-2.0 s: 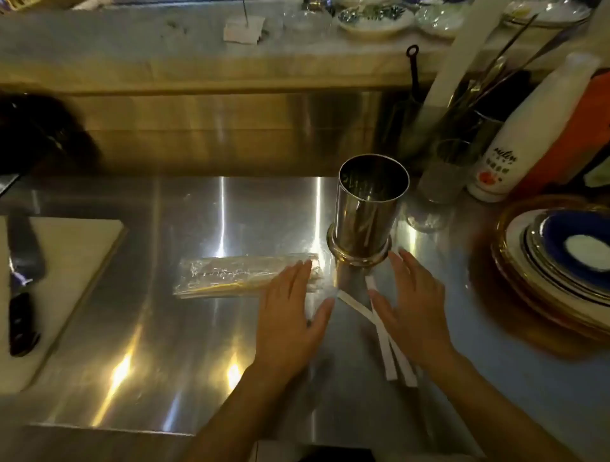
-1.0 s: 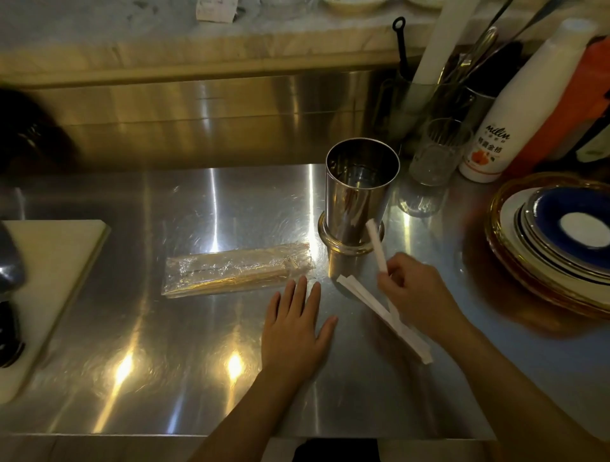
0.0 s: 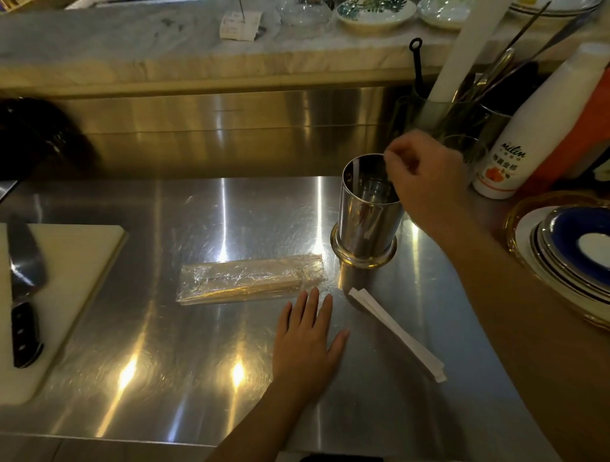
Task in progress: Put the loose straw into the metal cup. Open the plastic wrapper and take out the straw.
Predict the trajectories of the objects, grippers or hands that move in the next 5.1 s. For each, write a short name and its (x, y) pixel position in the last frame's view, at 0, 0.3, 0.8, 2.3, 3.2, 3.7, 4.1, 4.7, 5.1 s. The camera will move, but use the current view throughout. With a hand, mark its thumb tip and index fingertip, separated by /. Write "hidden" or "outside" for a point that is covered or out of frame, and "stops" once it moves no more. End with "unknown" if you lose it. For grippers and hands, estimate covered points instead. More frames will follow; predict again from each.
clear plastic wrapper: (252, 279) (252, 279) (252, 279) (252, 279) (253, 287) (263, 260) (261, 287) (287, 312) (283, 320)
bundle of paper-wrapped straws: (248, 287) (248, 287) (248, 287) (248, 287) (254, 291) (263, 261) (262, 294) (287, 315) (287, 327)
left hand: (347, 326)/(328, 290) (345, 326)/(327, 295) (343, 329)/(326, 298) (341, 323)/(329, 295) (266, 294)/(254, 278) (254, 276)/(249, 280) (253, 265)/(256, 271) (292, 289)/(259, 277) (269, 293)/(285, 293)
right hand: (388, 149)/(387, 145) (360, 285)/(370, 281) (361, 304)/(366, 303) (294, 170)/(299, 173) (281, 285)/(272, 271) (279, 257)/(283, 218) (265, 273)/(266, 274) (271, 285)/(280, 287) (277, 295)/(279, 288)

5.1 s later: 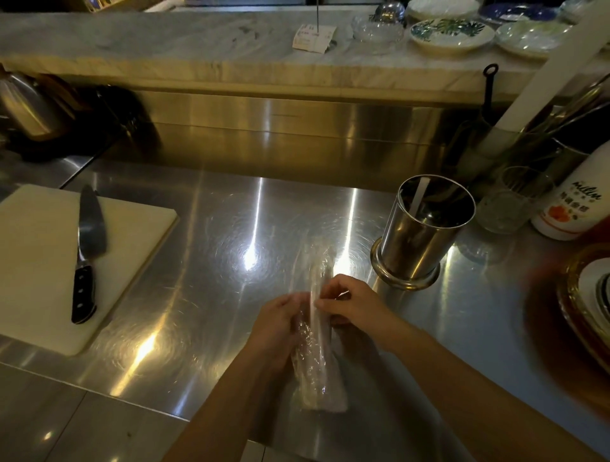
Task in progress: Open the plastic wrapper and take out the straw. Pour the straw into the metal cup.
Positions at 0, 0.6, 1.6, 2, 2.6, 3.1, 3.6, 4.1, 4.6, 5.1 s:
clear plastic wrapper: (316, 326) (307, 315) (304, 303) (299, 300) (278, 302) (273, 302) (265, 283) (271, 290) (269, 276) (272, 241)
bundle of paper-wrapped straws: (319, 333) (333, 320) (369, 299) (372, 299) (354, 300) (350, 293) (348, 291) (348, 299) (346, 283) (360, 253)
left hand: (306, 297)/(321, 300) (289, 271)/(300, 300) (272, 260)/(268, 249) (247, 271)/(255, 266) (210, 287)/(215, 286) (216, 275)/(189, 250) (297, 323)/(290, 298) (273, 350)/(281, 330) (247, 302)/(247, 295) (223, 215)/(217, 216)
right hand: (313, 300)/(317, 294) (310, 301)/(325, 269) (358, 284)/(369, 269) (357, 287)/(373, 264) (341, 298)/(351, 276) (343, 285)/(351, 262) (344, 282)/(356, 275) (344, 372)/(334, 317) (353, 336)/(344, 321) (393, 213)/(387, 211)

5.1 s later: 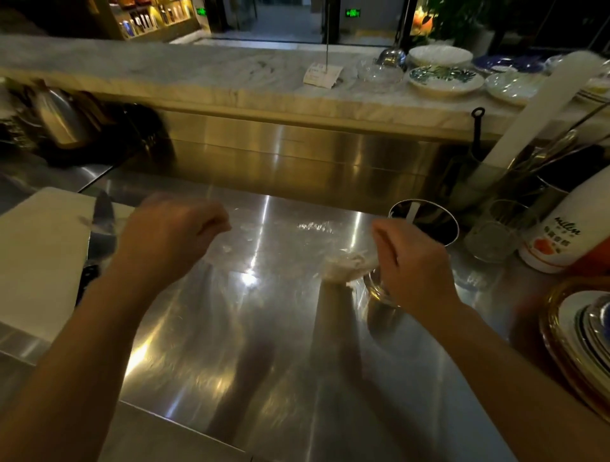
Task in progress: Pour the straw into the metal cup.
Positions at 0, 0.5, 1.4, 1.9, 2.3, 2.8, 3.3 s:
clear plastic wrapper: (267, 248) (270, 264) (280, 256) (293, 235) (309, 223) (403, 192) hidden
bundle of paper-wrapped straws: (348, 267) (362, 285) (322, 301) (336, 294) (337, 278) (387, 262) hidden
left hand: (226, 222)/(221, 223) (232, 217)/(238, 212) (234, 227)/(234, 229) (286, 187)/(256, 185) (297, 154)/(276, 161) (386, 100)/(383, 97) unknown
right hand: (379, 232)/(373, 229) (381, 219)/(384, 210) (377, 214)/(379, 225) (445, 198)/(440, 202) (461, 203)/(460, 206) (584, 171)/(573, 183) unknown

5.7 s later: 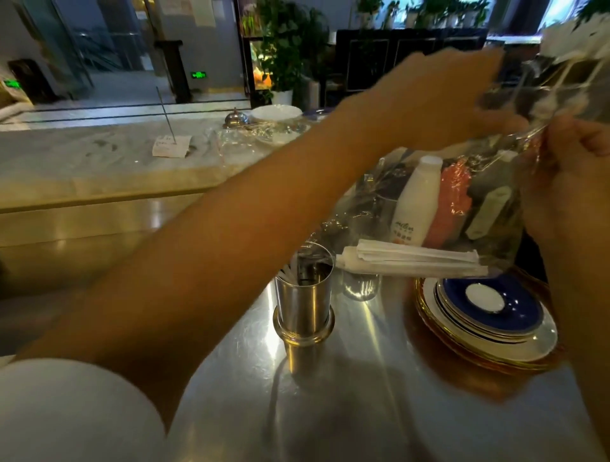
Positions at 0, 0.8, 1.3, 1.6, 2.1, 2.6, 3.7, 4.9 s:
clear plastic wrapper: hidden hidden hidden (388, 154) (350, 148) (310, 162) (290, 177) (256, 175)
bundle of paper-wrapped straws: hidden hidden hidden (422, 230) (407, 209) (377, 206) (322, 248) (307, 265)

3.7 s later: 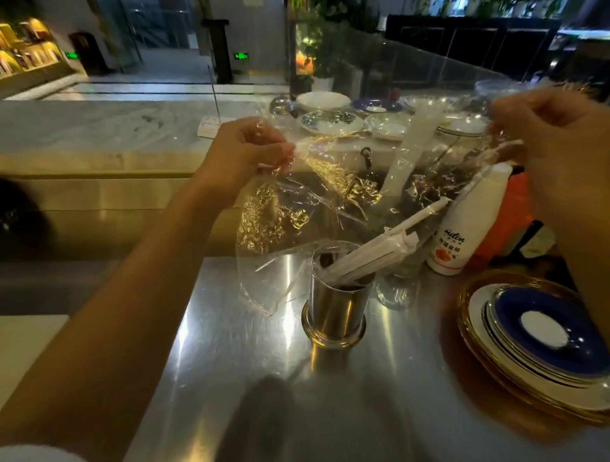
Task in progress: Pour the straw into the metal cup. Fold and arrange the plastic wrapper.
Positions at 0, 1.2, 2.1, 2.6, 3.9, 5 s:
clear plastic wrapper: (357, 176) (322, 170) (314, 160) (302, 159) (220, 345) (235, 350)
bundle of paper-wrapped straws: (374, 255) (353, 271) (353, 271) (353, 271) (356, 275) (362, 263)
left hand: (289, 150)/(289, 149) (248, 169)/(239, 155) (238, 140)/(231, 134) (226, 153)/(216, 147) (168, 330)/(164, 326) (361, 258)/(357, 252)
right hand: (502, 92)/(499, 99) (427, 138)/(425, 141) (414, 139)/(411, 146) (402, 136)/(404, 146) (364, 293)/(360, 260) (361, 251)/(366, 263)

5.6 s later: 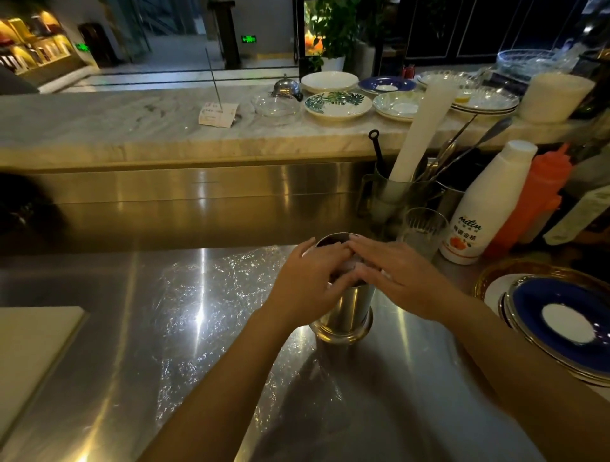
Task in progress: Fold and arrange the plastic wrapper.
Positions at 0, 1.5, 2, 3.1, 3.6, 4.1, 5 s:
clear plastic wrapper: (234, 343) (240, 358) (226, 354) (235, 390) (213, 400) (237, 343) (240, 350)
left hand: (362, 268)/(360, 250) (210, 360)/(159, 347) (166, 346)/(169, 350) (152, 351)/(163, 351) (159, 337)/(165, 313) (94, 291)/(149, 301) (209, 357)/(208, 353)
right hand: (355, 266)/(345, 238) (282, 328)/(300, 298) (278, 318)/(286, 316) (296, 317)/(288, 312) (262, 342)/(253, 301) (279, 316)/(273, 315) (282, 338)/(276, 329)

